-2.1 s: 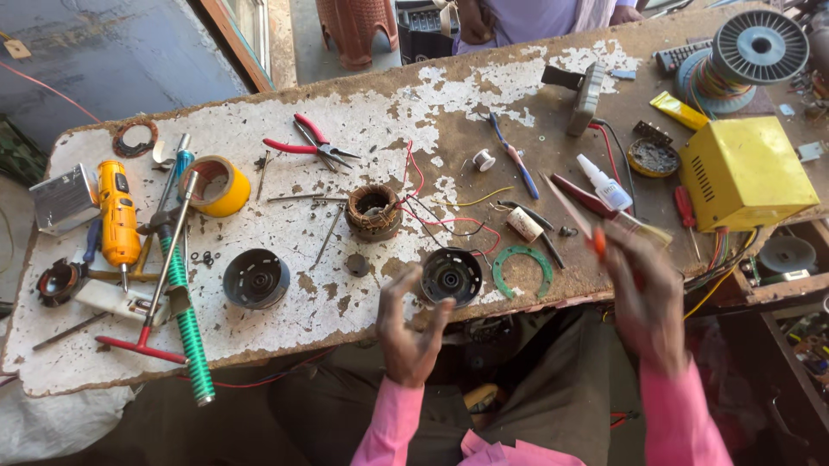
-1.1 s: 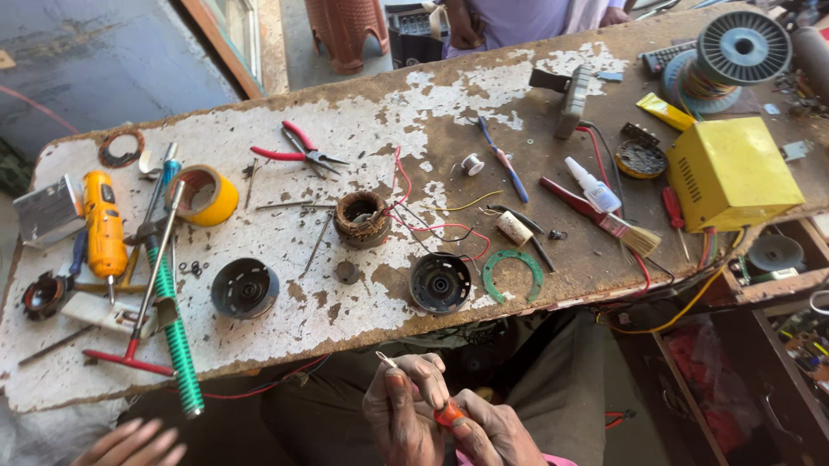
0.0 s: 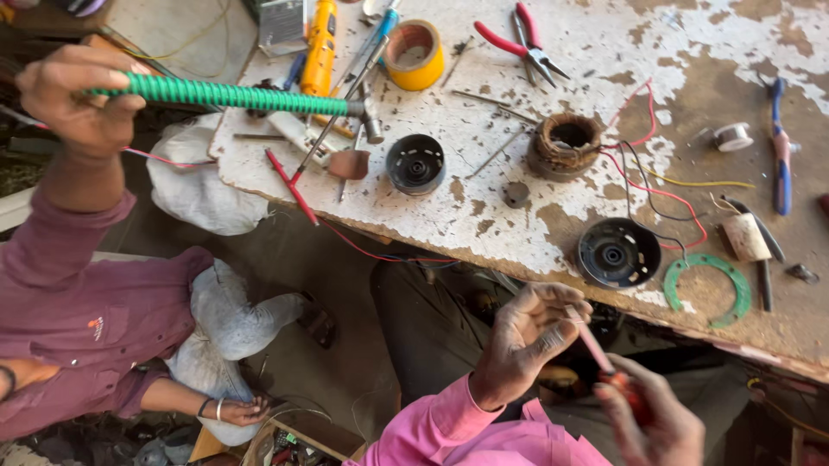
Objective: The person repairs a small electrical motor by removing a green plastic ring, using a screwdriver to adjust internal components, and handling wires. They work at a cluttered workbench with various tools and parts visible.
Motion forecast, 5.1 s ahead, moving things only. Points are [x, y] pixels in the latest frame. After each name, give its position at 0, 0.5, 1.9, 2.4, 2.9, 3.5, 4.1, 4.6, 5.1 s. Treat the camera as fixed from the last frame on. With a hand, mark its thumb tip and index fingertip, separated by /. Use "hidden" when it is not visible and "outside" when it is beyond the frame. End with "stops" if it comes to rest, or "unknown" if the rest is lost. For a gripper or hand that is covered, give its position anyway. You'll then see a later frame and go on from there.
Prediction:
orange-handled screwdriver: [609, 375] outside hidden outside outside outside outside outside [629, 390]
black round motor housing: [618, 252] [618, 252] [618, 252] [618, 252] [628, 264] [624, 276] [627, 277] [629, 273] [660, 258]
left hand: [565, 329]/[570, 310] [486, 306]/[473, 296] [543, 271]/[531, 261] [548, 275]/[531, 261] [637, 296]/[626, 219] [623, 310]/[619, 244] [626, 313]/[621, 246] [630, 315]/[614, 233] [641, 330]/[633, 290]
right hand: [606, 389]/[617, 361] [825, 307]/outside unknown

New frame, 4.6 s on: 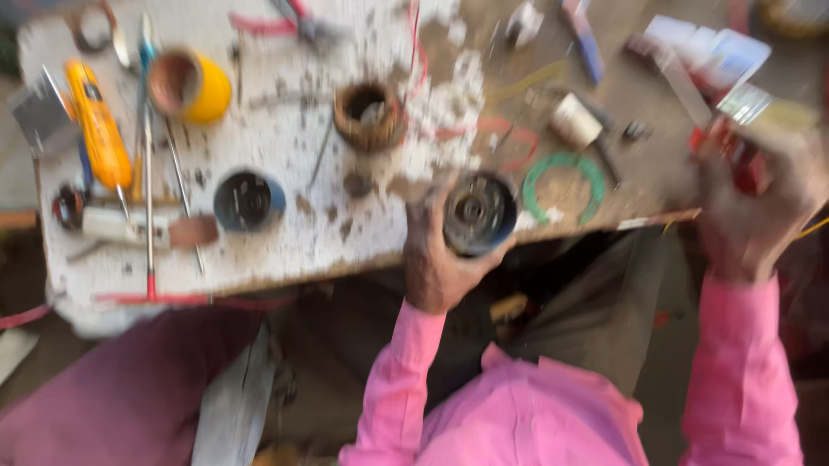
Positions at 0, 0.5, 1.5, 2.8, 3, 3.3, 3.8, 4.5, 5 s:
orange-handled screwdriver: [706, 132] [550, 294] [495, 334] [445, 345] [450, 330] [480, 291] [535, 180] [529, 155] [527, 98]
black round motor housing: [477, 212] [484, 191] stops
red-handled needle-nose pliers: [291, 21] [291, 21] [291, 21] [283, 18] outside [789, 99] [584, 371] [619, 181] [596, 175]
left hand: [511, 241]/[453, 176] [509, 263]/[494, 222] [469, 328]/[467, 313] [441, 349]/[432, 346] [443, 340]/[431, 339] [484, 318]/[470, 313] [552, 200]/[545, 184] [552, 193]/[541, 192] [544, 211]/[522, 213]
right hand: [706, 156]/[730, 143] [563, 312]/[552, 290] [554, 328]/[543, 312] [304, 20]/[314, 28] outside [772, 144]/[758, 122] [586, 380]/[586, 336] [625, 211]/[638, 144] [606, 208]/[610, 153]

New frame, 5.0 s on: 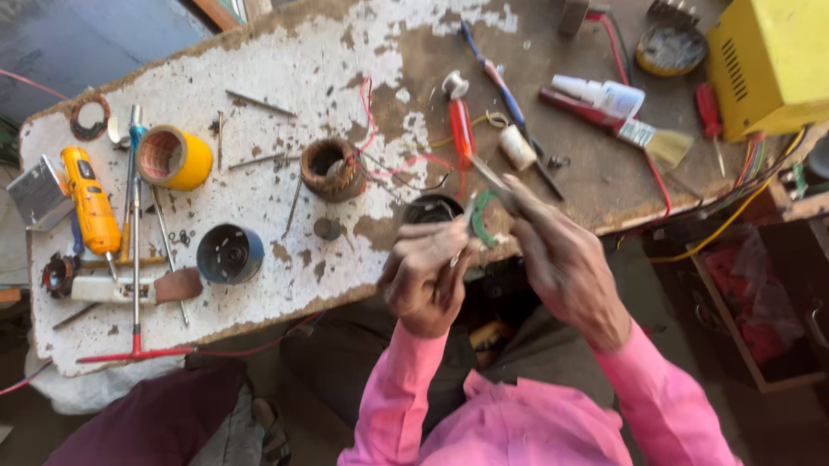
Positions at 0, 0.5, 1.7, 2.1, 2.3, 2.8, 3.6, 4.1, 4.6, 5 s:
orange-handled screwdriver: [462, 145] [456, 94] [527, 301] [516, 345] [521, 336] [636, 303] [566, 292] [524, 285] [516, 293] [517, 296]
black round motor housing: [433, 216] [433, 216] [433, 216] [433, 216] [433, 216] [433, 216] [438, 243] [444, 248] stops
red-handled needle-nose pliers: [516, 202] [607, 111] [603, 141] stops
left hand: [474, 235]/[453, 237] [403, 311]/[407, 301] [461, 332]/[465, 313] [481, 357]/[474, 339] [492, 356]/[491, 313] [497, 309]/[460, 246] [472, 267]/[420, 212] [478, 274]/[434, 214] [483, 270]/[440, 214] [473, 251]/[430, 220]
right hand: [530, 228]/[524, 184] [557, 122]/[572, 86] [558, 319]/[559, 296] [542, 360]/[513, 318] [543, 361]/[516, 313] [634, 352]/[625, 309] [602, 315]/[605, 289] [538, 310]/[523, 265] [530, 325]/[500, 268] [532, 325]/[499, 272]

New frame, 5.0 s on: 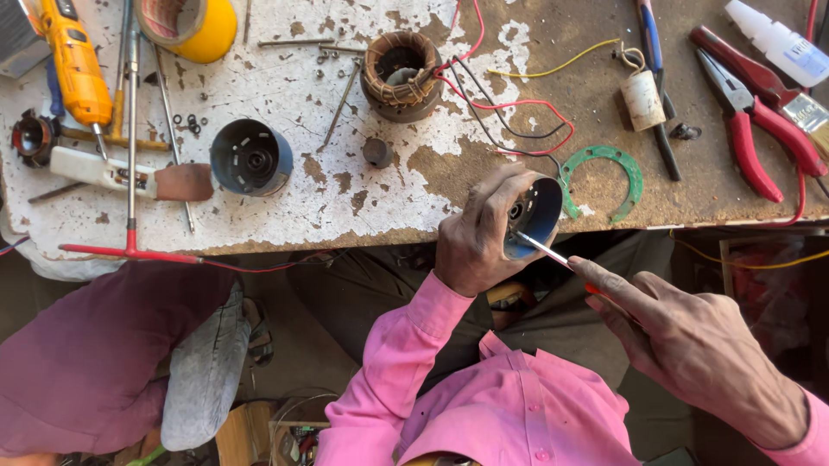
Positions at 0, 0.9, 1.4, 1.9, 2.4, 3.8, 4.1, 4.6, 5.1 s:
orange-handled screwdriver: [589, 281] [599, 281] [590, 272] [602, 265] [634, 271] [613, 245] [623, 242] [604, 241] [613, 260]
black round motor housing: [527, 215] [524, 212] [524, 211] [531, 212] [516, 210] [537, 197] [539, 194] [536, 190] [541, 200]
left hand: [555, 221]/[525, 175] [558, 232]/[511, 167] [560, 229]/[513, 165] [563, 227]/[529, 164] [527, 235]/[533, 154] [574, 234]/[554, 154] [575, 228]/[555, 151] [581, 234]/[549, 144] [582, 248]/[554, 155]
right hand: [595, 316]/[574, 249] [603, 314]/[588, 253] [611, 310]/[582, 252] [617, 296]/[601, 258] [637, 293]/[635, 255] [634, 282]/[604, 239] [662, 279]/[604, 235] [623, 274]/[599, 228] [623, 289]/[601, 235]

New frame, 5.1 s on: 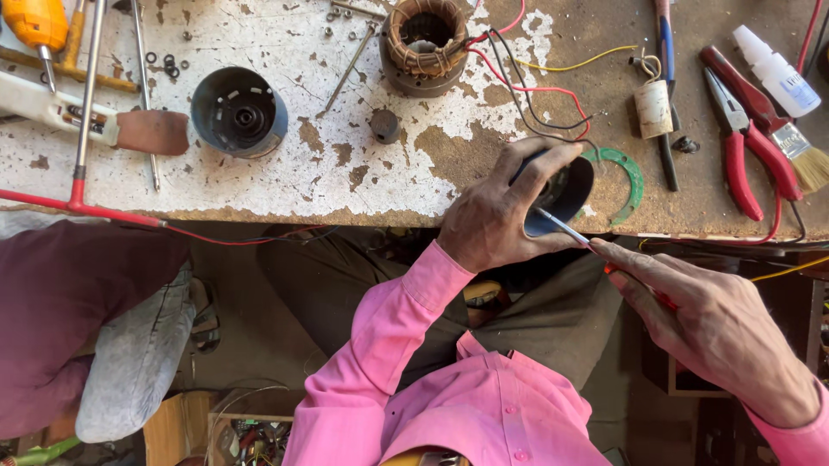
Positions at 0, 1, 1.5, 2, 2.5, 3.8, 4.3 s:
orange-handled screwdriver: [609, 261] [608, 269] [601, 269] [613, 274] [604, 274] [615, 265] [643, 267]
left hand: [584, 247]/[574, 149] [584, 241]/[559, 151] [586, 237]/[556, 147] [585, 237]/[560, 147] [587, 238]/[559, 149] [572, 249]/[569, 152] [552, 232]/[563, 149]
right hand: [615, 290]/[599, 236] [613, 296]/[600, 249] [603, 294]/[598, 248] [620, 308]/[613, 253] [608, 305]/[602, 254] [625, 287]/[616, 245] [642, 290]/[653, 246]

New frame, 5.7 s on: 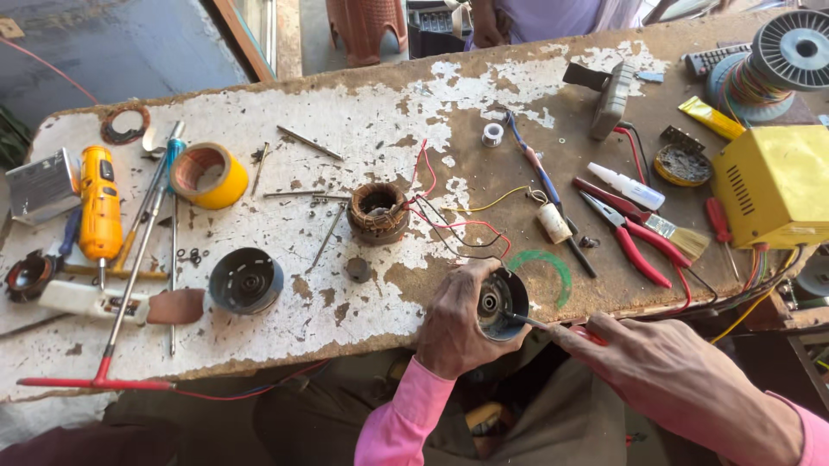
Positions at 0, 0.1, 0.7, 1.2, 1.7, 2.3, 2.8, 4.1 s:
orange-handled screwdriver: [576, 334] [574, 336] [556, 337] [588, 345] [584, 347] [586, 353] [583, 340] [584, 347]
left hand: [528, 322]/[494, 259] [525, 322]/[491, 260] [526, 329]/[480, 269] [527, 329]/[487, 268] [532, 329]/[486, 270] [523, 335]/[493, 267] [523, 329]/[507, 307] [511, 327]/[478, 273]
right hand: [616, 368]/[559, 319] [617, 371]/[559, 321] [585, 380]/[548, 332] [621, 382]/[575, 337] [611, 381]/[564, 332] [605, 384]/[581, 336] [604, 372]/[572, 327] [596, 373]/[578, 331]

